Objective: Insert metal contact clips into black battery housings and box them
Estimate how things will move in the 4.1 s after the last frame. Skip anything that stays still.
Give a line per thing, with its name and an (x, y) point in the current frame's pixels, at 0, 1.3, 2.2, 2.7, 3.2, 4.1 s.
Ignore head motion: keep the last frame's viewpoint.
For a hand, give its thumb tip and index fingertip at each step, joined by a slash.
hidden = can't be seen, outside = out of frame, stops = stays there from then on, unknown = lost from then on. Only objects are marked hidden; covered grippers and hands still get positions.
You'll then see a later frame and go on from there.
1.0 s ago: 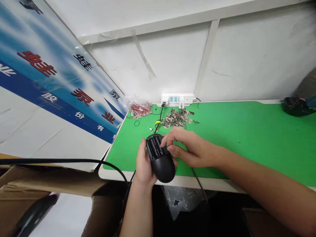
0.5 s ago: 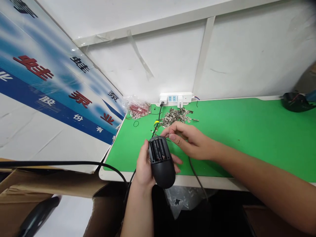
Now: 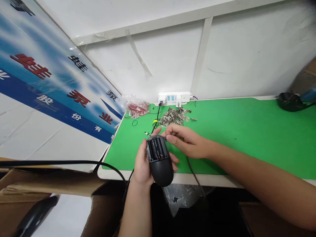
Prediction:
black battery housing: (160, 161) (164, 157) (165, 158) (165, 159) (165, 160) (170, 167)
small metal contact clip: (165, 137) (163, 133) (164, 132) (158, 137) (158, 137) (163, 143)
left hand: (146, 138)/(168, 133) (150, 137)/(169, 141) (152, 137)/(171, 144) (153, 138)/(172, 146) (152, 137)/(171, 145) (160, 145)/(162, 154)
right hand: (167, 139)/(168, 142) (167, 136)/(161, 135) (167, 134)/(164, 132) (163, 136)/(156, 140) (163, 136)/(157, 140) (167, 147)/(166, 145)

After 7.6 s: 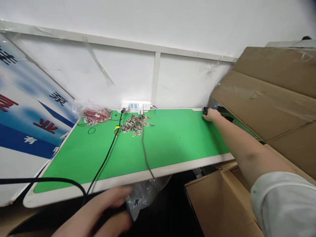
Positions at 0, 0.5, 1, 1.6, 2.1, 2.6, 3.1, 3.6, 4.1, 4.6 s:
black battery housing: (205, 111) (169, 125) (126, 152) (131, 155) (139, 162) (143, 163) (139, 160) stops
small metal contact clip: hidden hidden hidden (156, 128) (157, 130) (152, 126) (144, 130) (135, 135) (133, 140) (133, 140)
right hand: (202, 114)/(205, 111) (182, 128)/(175, 131) (149, 124)/(151, 123) (157, 128)/(158, 128) (158, 130)/(159, 130) (151, 127)/(153, 129) (145, 132)/(143, 130) (137, 137)/(133, 139) (134, 142)/(130, 144) (134, 143)/(130, 143)

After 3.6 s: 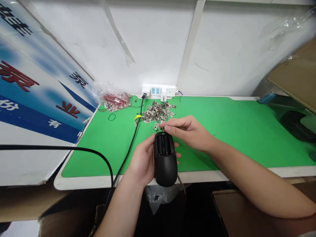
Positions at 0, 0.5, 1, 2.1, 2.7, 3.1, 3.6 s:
small metal contact clip: (162, 128) (158, 134) (158, 134) (159, 133) (159, 133) (159, 135) (160, 135)
right hand: (165, 130)/(158, 132) (161, 137)/(154, 137) (160, 137)/(154, 136) (161, 137)/(155, 135) (161, 137)/(155, 135) (161, 139)/(156, 136) (162, 136)/(162, 134)

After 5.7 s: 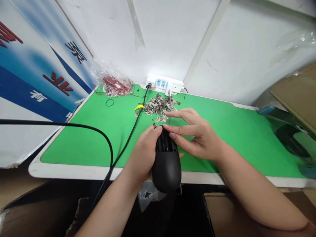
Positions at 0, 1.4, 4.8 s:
black battery housing: (166, 160) (175, 161) (178, 145)
small metal contact clip: hidden (172, 134) (170, 125)
left hand: (165, 128)/(169, 133) (171, 135)/(175, 142) unknown
right hand: (172, 136)/(162, 130) (173, 142)/(181, 138) (172, 130)/(171, 132)

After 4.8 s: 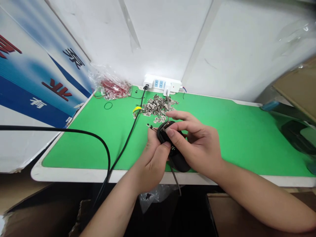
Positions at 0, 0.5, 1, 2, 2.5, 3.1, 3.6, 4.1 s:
black battery housing: (174, 146) (174, 146) (175, 149) (175, 154) (172, 159) (172, 159) (173, 163) (174, 164)
small metal contact clip: (165, 126) (164, 128) (165, 126) (165, 129) (165, 132) (168, 129) (171, 135) (170, 136)
right hand: (168, 132)/(166, 134) (167, 132)/(167, 134) (167, 130)/(166, 128) (171, 133)/(164, 136) (172, 136)/(164, 137) (171, 134)/(171, 128) (174, 141)/(173, 134) (174, 142)/(174, 137)

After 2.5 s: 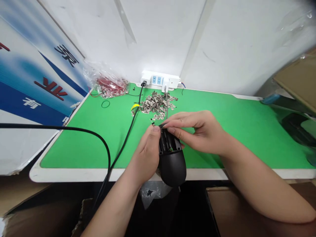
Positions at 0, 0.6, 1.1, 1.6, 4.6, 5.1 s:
black battery housing: (299, 130) (299, 130) (299, 130) (299, 130) (299, 130) (285, 151)
small metal contact clip: (163, 128) (166, 126) (169, 131) (169, 133) hidden hidden
left hand: (158, 123)/(168, 131) (162, 124)/(175, 133) (166, 131)/(172, 139) (165, 134)/(169, 143) unknown
right hand: (171, 132)/(162, 134) (169, 131)/(169, 124) (173, 137)/(172, 131) (173, 138)/(173, 134) (217, 99)/(213, 103) unknown

